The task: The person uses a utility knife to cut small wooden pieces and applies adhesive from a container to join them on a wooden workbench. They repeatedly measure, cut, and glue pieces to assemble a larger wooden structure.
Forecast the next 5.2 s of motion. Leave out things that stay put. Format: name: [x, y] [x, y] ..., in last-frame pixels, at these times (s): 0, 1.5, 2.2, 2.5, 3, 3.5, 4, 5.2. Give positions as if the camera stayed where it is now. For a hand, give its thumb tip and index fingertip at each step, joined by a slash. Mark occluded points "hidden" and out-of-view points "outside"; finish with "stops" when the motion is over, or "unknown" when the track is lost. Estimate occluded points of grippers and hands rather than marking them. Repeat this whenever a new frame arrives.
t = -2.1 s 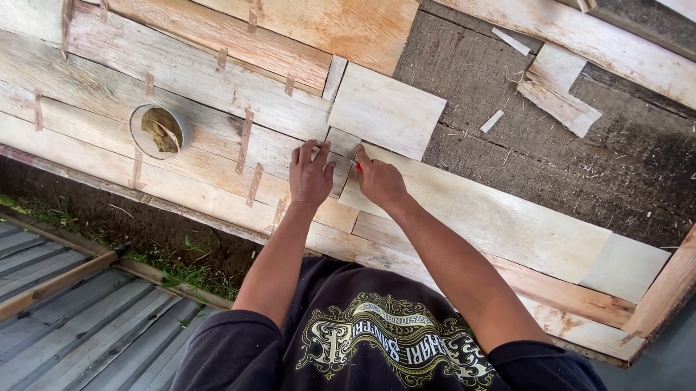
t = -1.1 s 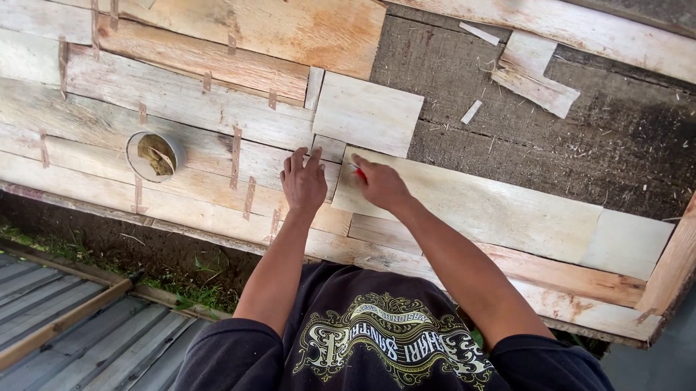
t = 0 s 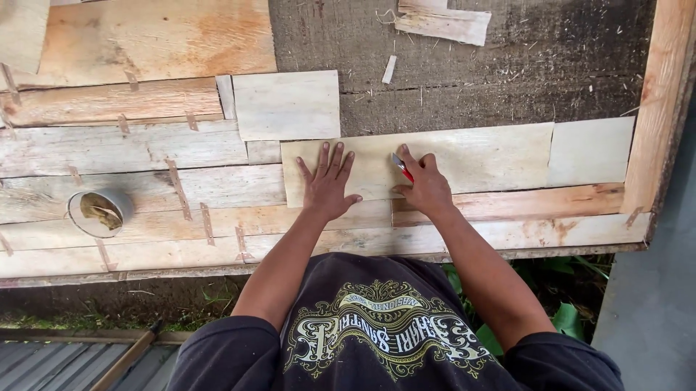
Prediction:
red utility knife: [405, 169] [273, 224] [204, 225] [220, 231] stops
long brown paper tape strip: [107, 213] [107, 213] [107, 213] [107, 213] [100, 223] [121, 240] [98, 232] [77, 219]
left hand: [360, 198]/[352, 154] [263, 244]/[242, 225] [161, 291]/[146, 274] [135, 303]/[127, 288] [122, 299]/[111, 285] [107, 268]/[107, 252] [43, 225]/[33, 210] [85, 255]/[82, 215]
right hand: [392, 189]/[404, 148] [276, 237]/[270, 213] [209, 240]/[201, 216] [149, 238]/[146, 222] [108, 224]/[116, 220] [143, 257]/[152, 252] [105, 247]/[116, 243] [66, 233]/[80, 232]

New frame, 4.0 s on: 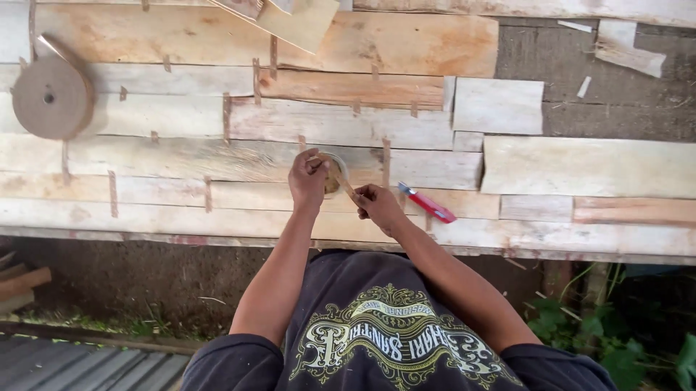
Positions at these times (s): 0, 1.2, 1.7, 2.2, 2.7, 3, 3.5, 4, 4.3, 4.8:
long brown paper tape strip: [346, 182] [327, 169] [336, 182] [347, 194] [367, 201] [424, 182] [539, 194] [547, 183] stops
left hand: [326, 163]/[315, 151] [331, 201]/[333, 166] [336, 202]/[334, 167] [342, 203]/[338, 168] [344, 203]/[344, 166] [380, 192]/[383, 161] [477, 200]/[479, 167] [482, 189]/[488, 157] [478, 185]/[485, 158] [477, 181]/[488, 158]
right hand: [354, 195]/[355, 194] [330, 176]/[340, 177] [342, 190]/[350, 190] [355, 210]/[364, 209] [382, 220]/[384, 216] [424, 209]/[425, 207] [530, 210]/[530, 210] [543, 191]/[543, 191] [542, 188]/[542, 188] [536, 188]/[536, 188]

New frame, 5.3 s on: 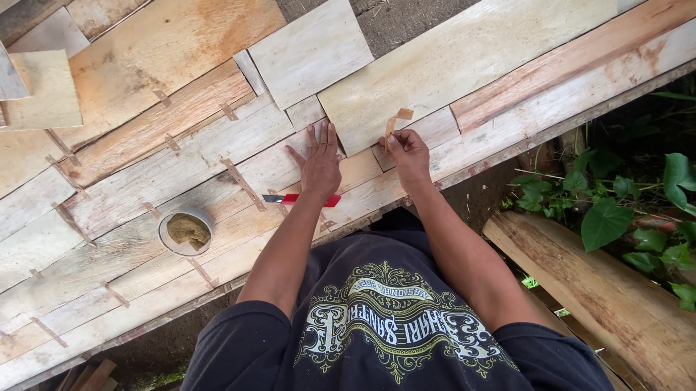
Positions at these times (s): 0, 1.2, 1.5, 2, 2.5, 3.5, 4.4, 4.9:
long brown paper tape strip: [396, 122] [388, 162] [399, 160] [403, 150] [377, 154] [384, 173] stops
left hand: [339, 157]/[331, 126] [364, 172]/[367, 149] [364, 174]/[368, 150] [367, 177]/[367, 149] [356, 170]/[365, 147] [372, 175]/[378, 150] [373, 214]/[388, 174] [366, 221]/[388, 181]
right hand: [389, 136]/[391, 134] [397, 186]/[397, 187] [405, 176]/[404, 178] [406, 166]/[406, 166] [394, 179]/[393, 183] [399, 191]/[398, 194] [398, 194]/[400, 198] [397, 190]/[385, 167]

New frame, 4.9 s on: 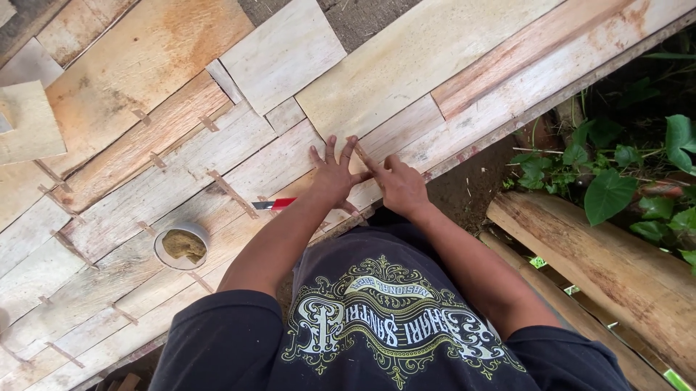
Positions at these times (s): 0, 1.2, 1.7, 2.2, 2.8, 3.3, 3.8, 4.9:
red utility knife: [281, 203] [281, 203] [281, 203] [281, 203] [296, 208] [319, 189] [394, 181] [386, 165]
left hand: [353, 215]/[372, 172] [365, 216]/[371, 171] [351, 218]/[374, 175] [361, 203]/[361, 170] [280, 166]/[279, 152] [286, 201]/[289, 193] [372, 200]/[365, 190] [382, 202]/[372, 190]
right hand: [379, 180]/[364, 158] [380, 178]/[354, 143] [383, 185]/[372, 169] [385, 188]/[375, 178] [309, 216]/[293, 196] [329, 203]/[322, 184] [394, 186]/[401, 180] [387, 180]/[396, 170]

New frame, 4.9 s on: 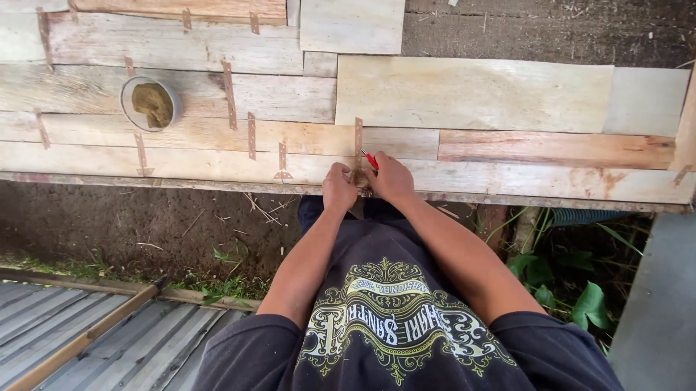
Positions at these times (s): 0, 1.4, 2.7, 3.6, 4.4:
red utility knife: [372, 162] [382, 179] stops
short brown paper tape piece: [357, 178] [285, 152] [199, 134] [133, 94] [146, 98]
left hand: [349, 188]/[347, 174] [284, 150]/[281, 141] [190, 129]/[185, 118] [118, 93]/[103, 68] [149, 90]/[139, 80]
right hand: [365, 171]/[377, 169] [287, 153]/[291, 158] [201, 137]/[210, 140] [141, 100]/[151, 101] [148, 90]/[159, 95]

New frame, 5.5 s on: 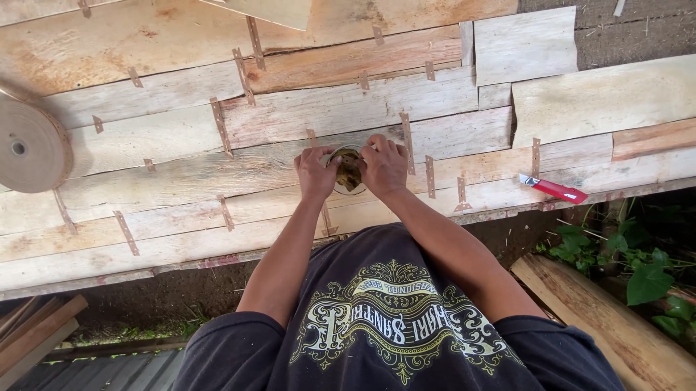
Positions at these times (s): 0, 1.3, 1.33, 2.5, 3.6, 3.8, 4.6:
short brown paper tape piece: [348, 165] [476, 165] [485, 167] [690, 171] outside stops
left hand: [340, 160]/[333, 152] [433, 161]/[429, 155] [440, 162]/[436, 155] [625, 188]/[634, 165] outside outside outside
right hand: [358, 159]/[365, 158] [477, 172]/[477, 173] [489, 172]/[489, 173] [689, 178]/[684, 181] outside stops

